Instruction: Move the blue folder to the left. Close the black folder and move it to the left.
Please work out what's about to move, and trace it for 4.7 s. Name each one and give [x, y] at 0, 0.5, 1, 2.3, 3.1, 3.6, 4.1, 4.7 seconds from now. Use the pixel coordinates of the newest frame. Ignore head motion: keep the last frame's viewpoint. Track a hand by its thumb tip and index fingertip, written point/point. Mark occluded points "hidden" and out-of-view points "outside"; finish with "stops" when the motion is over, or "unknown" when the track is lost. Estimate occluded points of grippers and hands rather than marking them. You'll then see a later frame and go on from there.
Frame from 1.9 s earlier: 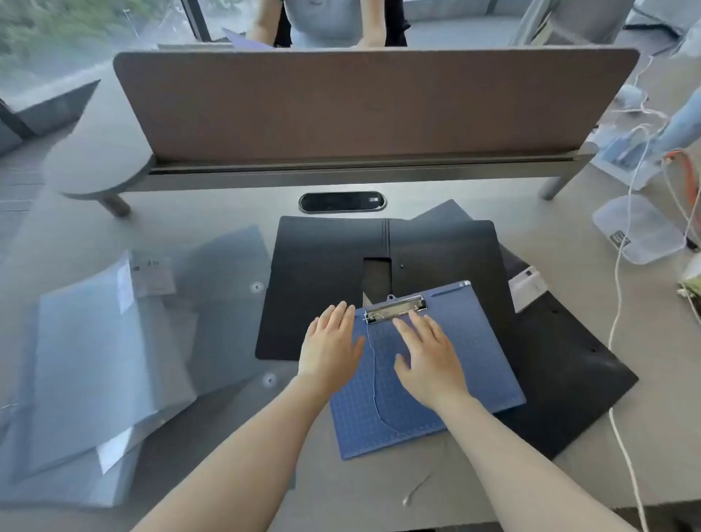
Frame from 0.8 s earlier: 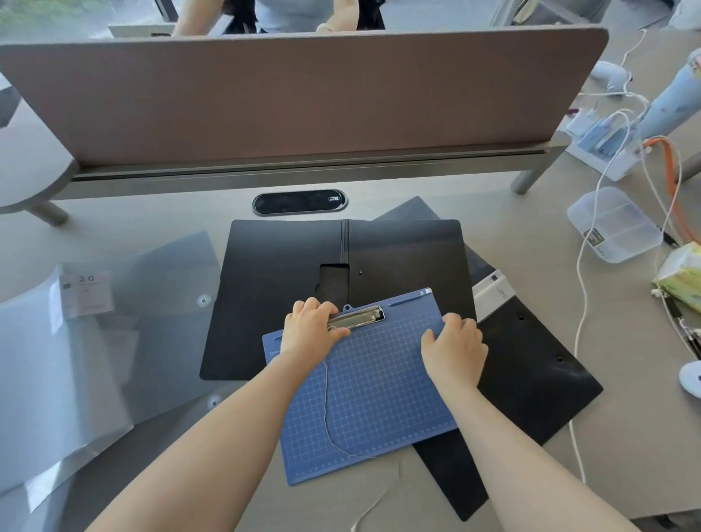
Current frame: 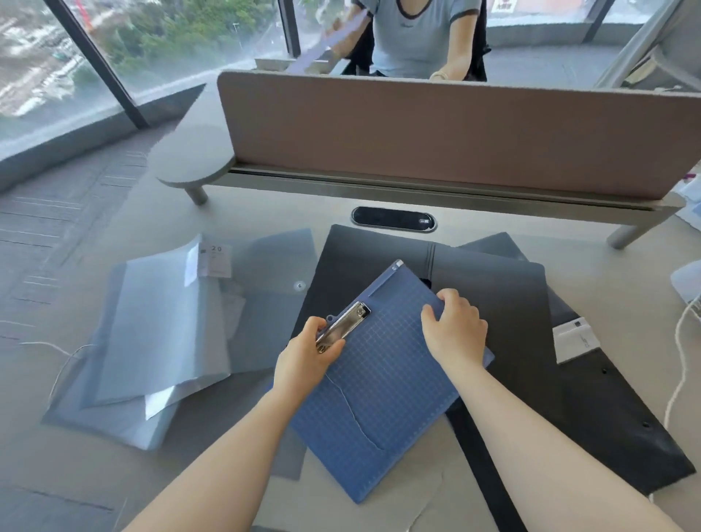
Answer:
blue clipboard folder: [381, 378] [294, 391] [281, 397] [291, 374] stops
plain black folder: [438, 291] [438, 291] [438, 291] [438, 291] [435, 312] [441, 310] [467, 305] [522, 281]
left hand: [341, 339]/[327, 328] [248, 377]/[234, 379] [231, 385]/[217, 390] [361, 339]/[353, 320] [439, 347]/[421, 312] [438, 346]/[420, 316] [439, 334]/[418, 306] [453, 304]/[422, 277]
right hand: [429, 305]/[438, 298] [347, 322]/[349, 299] [346, 356]/[346, 334] [452, 336]/[467, 302] [532, 342]/[559, 321] [561, 326]/[555, 325] [597, 310]/[592, 305] [684, 280]/[679, 269]

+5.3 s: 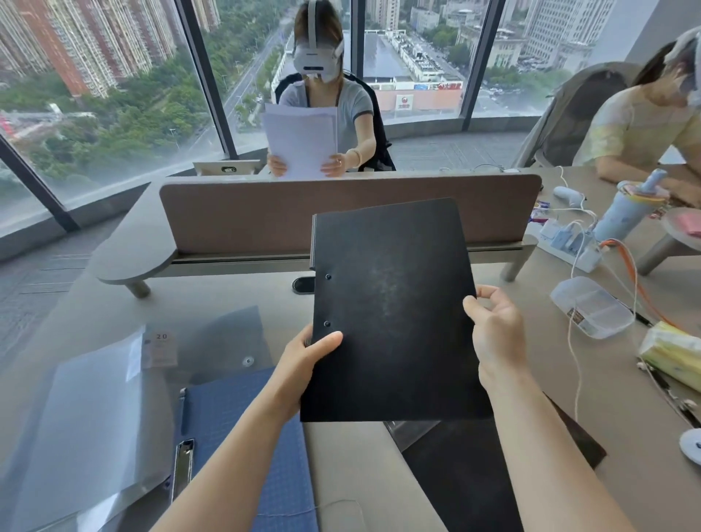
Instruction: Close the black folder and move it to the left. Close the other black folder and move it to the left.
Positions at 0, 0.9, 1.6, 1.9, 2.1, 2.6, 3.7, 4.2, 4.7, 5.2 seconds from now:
plain black folder: [392, 313] [293, 390] [249, 461] [250, 465] [250, 469] [260, 466] [244, 442] stops
black folder with white spine label: [466, 466] [466, 466] [466, 466] [466, 466] [466, 466] [466, 466] [466, 466] [466, 380] [466, 376] [466, 372]
left hand: [342, 338]/[346, 324] [236, 403]/[244, 400] [188, 484]/[190, 479] [190, 492]/[180, 491] [189, 491]/[174, 495] [193, 489]/[185, 489] [388, 394]/[384, 374] [441, 401]/[424, 359] [442, 396]/[424, 358] [440, 395]/[418, 357]
right hand: [466, 296]/[463, 291] [343, 380]/[341, 361] [298, 444]/[296, 432] [298, 448]/[301, 441] [301, 448]/[302, 445] [316, 442]/[315, 441] [468, 382]/[462, 378] [489, 373]/[505, 346] [496, 359]/[509, 343] [503, 335]/[502, 341]

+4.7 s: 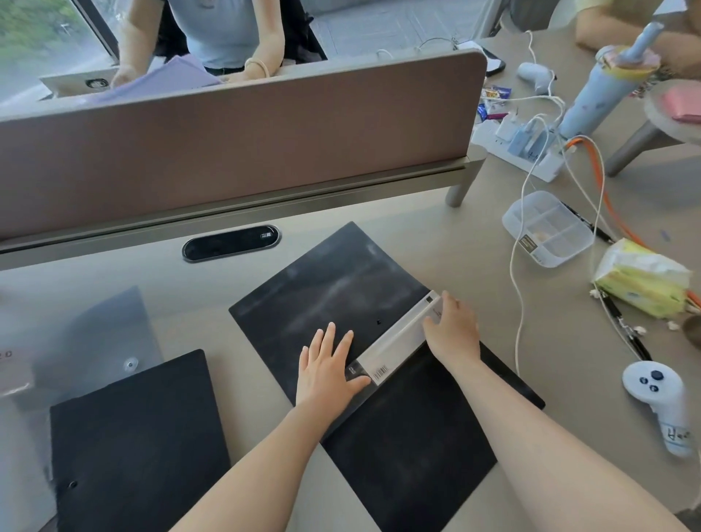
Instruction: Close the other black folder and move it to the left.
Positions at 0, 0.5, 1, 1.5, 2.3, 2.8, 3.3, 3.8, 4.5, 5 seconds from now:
black folder with white spine label: [383, 362] [379, 361] [354, 365] [218, 405] [115, 407] [130, 484] [135, 495] [139, 495] [141, 494] [178, 487]
left hand: [367, 371]/[348, 326] [363, 374]/[339, 329] [347, 367]/[314, 311] [222, 380]/[200, 341] [4, 405]/[21, 396] [12, 488]/[12, 466] [39, 509]/[48, 481] [37, 504]/[46, 475] [49, 519]/[52, 478] [102, 488]/[92, 476]
right hand: [431, 317]/[448, 292] [436, 292]/[437, 295] [397, 262]/[396, 277] [167, 279]/[171, 305] [172, 323]/[203, 278] [201, 405]/[203, 407] [205, 438]/[190, 429] [203, 436]/[203, 427] [214, 438]/[200, 423] [245, 432]/[235, 409]

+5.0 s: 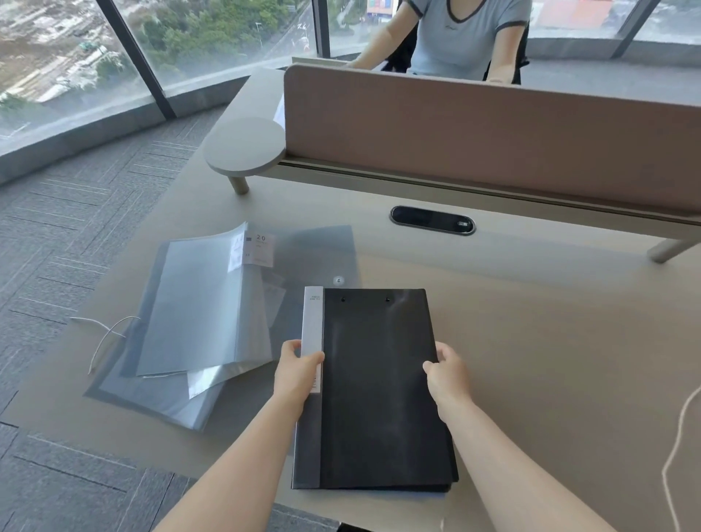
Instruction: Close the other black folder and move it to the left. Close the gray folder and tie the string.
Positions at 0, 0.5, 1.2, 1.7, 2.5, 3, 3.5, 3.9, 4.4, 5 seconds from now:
black folder with white spine label: [370, 384] [424, 373] [487, 364] [487, 365] [486, 357] stops
translucent gray string-tie folder: [239, 302] [239, 302] [239, 302] [239, 302] [239, 302] [239, 302] [239, 302] [255, 304] [255, 301] [261, 275]
left hand: [320, 356]/[308, 346] [365, 342]/[356, 330] [427, 327]/[420, 315] [429, 325]/[425, 314] [421, 322]/[414, 314] [340, 336]/[336, 323] [259, 328]/[230, 305] [256, 334]/[226, 315] [252, 332]/[226, 313] [225, 297]/[203, 293]
right hand: [431, 369]/[423, 347] [483, 362]/[476, 339] [546, 364]/[539, 346] [543, 366]/[534, 354] [540, 347]/[542, 336] [425, 303]/[413, 295] [364, 327]/[368, 323] [365, 330]/[365, 336] [352, 308]/[350, 308] [339, 285]/[329, 277]

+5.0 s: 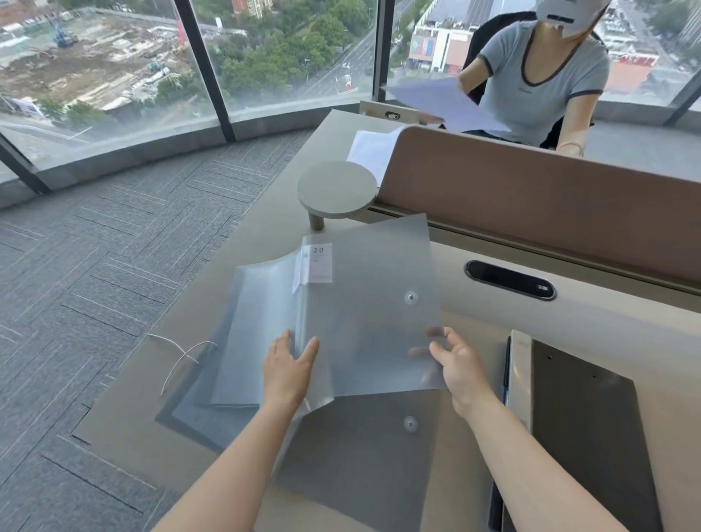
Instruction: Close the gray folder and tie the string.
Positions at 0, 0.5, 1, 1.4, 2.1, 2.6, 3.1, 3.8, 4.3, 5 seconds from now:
translucent gray string-tie folder: [340, 318] [382, 261] [403, 319] [436, 332] [619, 347] [658, 425] [607, 470] [596, 468] [583, 461] [577, 458]
left hand: [312, 340]/[284, 330] [325, 306]/[318, 292] [366, 356]/[358, 334] [404, 366]/[396, 339] [559, 364]/[546, 343] [582, 417]/[574, 406] [556, 467]/[544, 463] [544, 469]/[513, 438] [549, 487]/[582, 454] [559, 502]/[584, 462]
right hand: [433, 344]/[425, 335] [449, 315]/[445, 302] [467, 356]/[460, 344] [485, 373]/[480, 355] [680, 385]/[668, 380] outside [668, 504]/[668, 505] [656, 511]/[647, 489] [678, 505]/[672, 485] [629, 444]/[604, 428]

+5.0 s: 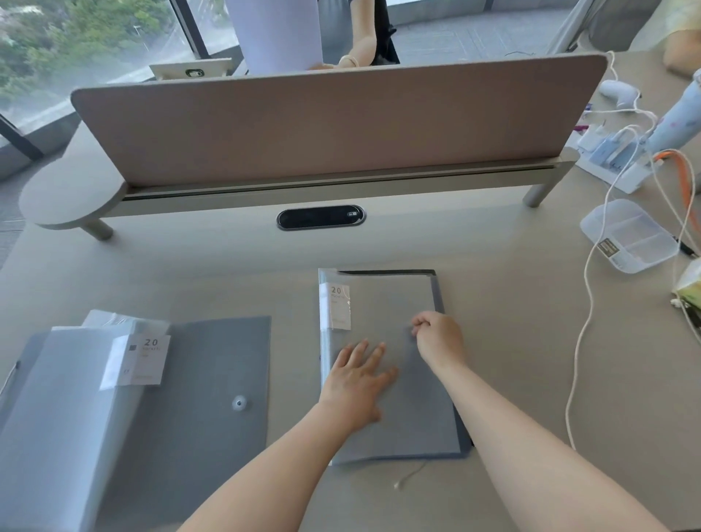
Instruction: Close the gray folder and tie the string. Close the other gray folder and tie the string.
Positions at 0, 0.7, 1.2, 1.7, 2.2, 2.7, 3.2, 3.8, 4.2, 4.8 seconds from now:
left hand: [380, 408]/[397, 363] [380, 407]/[399, 360] [380, 408]/[398, 360] [380, 409]/[398, 362] [380, 408]/[399, 360] [381, 409]/[398, 361] [381, 408]/[398, 360] [359, 386]/[358, 359] [194, 417]/[169, 378] [169, 441]/[125, 402]
right hand: [426, 331]/[409, 326] [421, 360]/[405, 360] [458, 326]/[445, 325] [424, 333]/[413, 337] [425, 368]/[418, 373] [463, 359]/[452, 351] [438, 334]/[426, 331] [397, 317]/[389, 325] [267, 378]/[274, 368] [270, 400]/[275, 392]

